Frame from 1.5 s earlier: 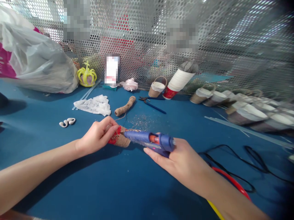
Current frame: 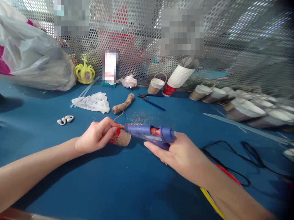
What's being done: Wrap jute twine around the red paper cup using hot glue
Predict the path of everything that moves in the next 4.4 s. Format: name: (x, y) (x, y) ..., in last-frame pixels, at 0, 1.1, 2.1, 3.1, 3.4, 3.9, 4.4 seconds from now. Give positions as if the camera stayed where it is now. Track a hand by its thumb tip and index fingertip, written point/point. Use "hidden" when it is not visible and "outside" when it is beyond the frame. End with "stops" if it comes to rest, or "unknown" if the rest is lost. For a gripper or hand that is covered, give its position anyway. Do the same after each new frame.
blue hot glue gun: (150, 133) (149, 136) (145, 145) (149, 123) (157, 109) (162, 112) (162, 112)
left hand: (114, 129)/(116, 130) (114, 127)/(114, 128) (114, 125)/(113, 127) (115, 130)/(116, 132) (116, 131)/(120, 127) (117, 134)/(123, 121) (117, 123)/(119, 116)
right hand: (146, 143)/(159, 153) (145, 144)/(157, 154) (144, 150)/(151, 157) (145, 132)/(150, 134) (156, 112)/(158, 119) (116, 115)/(117, 124) (126, 111)/(128, 116)

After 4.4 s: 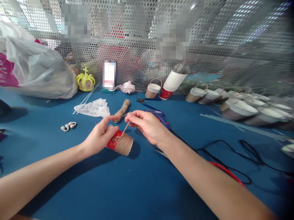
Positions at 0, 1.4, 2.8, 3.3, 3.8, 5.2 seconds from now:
blue hot glue gun: (158, 115) (158, 115) (158, 115) (158, 115) (154, 113) (144, 138)
red paper cup wrapped in twine: (120, 142) (123, 144) (121, 131) (118, 126) (118, 135) (117, 133)
left hand: (118, 127)/(119, 120) (119, 130)/(122, 123) (111, 128)/(114, 118) (112, 121)/(116, 117) (114, 124)/(115, 127) (114, 122)/(114, 127)
right hand: (126, 115)/(128, 120) (124, 118)/(127, 124) (126, 112)/(119, 123) (117, 136)/(118, 117) (150, 115)/(150, 115) (142, 145)/(148, 150)

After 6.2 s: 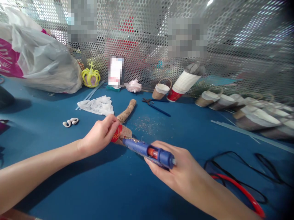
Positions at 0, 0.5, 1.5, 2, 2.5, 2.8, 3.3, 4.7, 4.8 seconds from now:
blue hot glue gun: (148, 151) (153, 144) (150, 151) (154, 142) (150, 151) (154, 144) (157, 138) stops
red paper cup wrapped in twine: (121, 134) (120, 136) (121, 135) (121, 137) (121, 135) (121, 137) (123, 139) stops
left hand: (118, 122)/(117, 127) (118, 124)/(118, 128) (118, 125)/(117, 128) (118, 127)/(119, 129) (118, 126)/(118, 129) (118, 128)/(119, 131) stops
right hand: (147, 155)/(151, 160) (149, 151)/(155, 157) (149, 155)/(153, 161) (149, 149)/(157, 155) (148, 156)/(153, 162) (150, 152)/(161, 160) (152, 146)/(163, 157) (152, 148)/(161, 155) (152, 149)/(161, 156)

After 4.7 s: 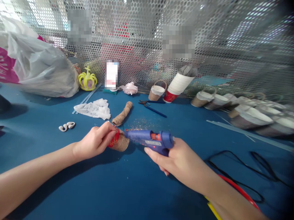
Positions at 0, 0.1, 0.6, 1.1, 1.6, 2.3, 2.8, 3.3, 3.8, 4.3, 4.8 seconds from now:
blue hot glue gun: (150, 138) (149, 140) (143, 150) (141, 151) (148, 137) (149, 134) (147, 144) (141, 151) (159, 117) (151, 118) (160, 121)
jute twine bundle: (124, 114) (124, 114) (124, 114) (124, 114) (124, 114) (124, 114) (124, 114) (124, 114) (124, 114) (124, 114) (112, 113)
left hand: (113, 133)/(115, 135) (112, 131)/(114, 133) (112, 127)/(112, 131) (112, 127)/(111, 131) (111, 131)/(113, 134) (112, 134)/(114, 136) (112, 129)/(113, 131) (112, 127)/(112, 130) (111, 131)/(113, 133) (115, 141)/(117, 144) (114, 135)/(117, 134)
right hand: (145, 149)/(154, 156) (145, 150)/(154, 157) (143, 155)/(150, 162) (141, 156)/(150, 162) (144, 147)/(155, 155) (142, 144)/(155, 157) (142, 152)/(154, 162) (141, 157)/(148, 164) (155, 122)/(160, 128) (145, 117)/(146, 121) (123, 116)/(124, 122)

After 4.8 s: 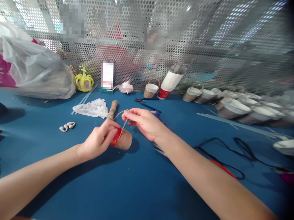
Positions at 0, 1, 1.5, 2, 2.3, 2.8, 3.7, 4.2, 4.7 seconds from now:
blue hot glue gun: (155, 114) (155, 114) (155, 114) (155, 114) (155, 114) (155, 114) (154, 114) (154, 106) (154, 125)
red paper cup wrapped in twine: (121, 138) (125, 145) (126, 146) (125, 146) (122, 139) (119, 128) (121, 131) stops
left hand: (115, 130)/(118, 129) (115, 136)/(119, 134) (115, 138)/(120, 136) (114, 140)/(120, 137) (112, 129)/(117, 126) (114, 122)/(118, 115) (117, 133)/(119, 125) stops
right hand: (123, 113)/(124, 118) (123, 118)/(125, 124) (121, 123)/(123, 127) (116, 128)/(121, 132) (121, 116)/(121, 127) (122, 138)/(122, 119) (152, 115)/(154, 113) (155, 117)/(154, 115) (148, 136)/(153, 141)

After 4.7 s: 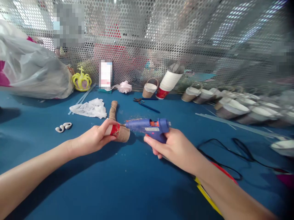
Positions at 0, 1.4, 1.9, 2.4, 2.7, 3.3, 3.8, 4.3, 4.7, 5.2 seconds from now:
blue hot glue gun: (150, 126) (143, 136) (144, 134) (144, 130) (144, 129) (145, 131) (144, 134) (144, 135) (144, 128) (144, 127)
right hand: (144, 137)/(150, 142) (143, 143)/(148, 149) (144, 142)/(151, 149) (142, 138)/(148, 145) (142, 137)/(149, 145) (142, 138)/(150, 146) (143, 142)/(153, 150) (144, 143)/(152, 150) (142, 137)/(153, 147) (142, 136)/(153, 147)

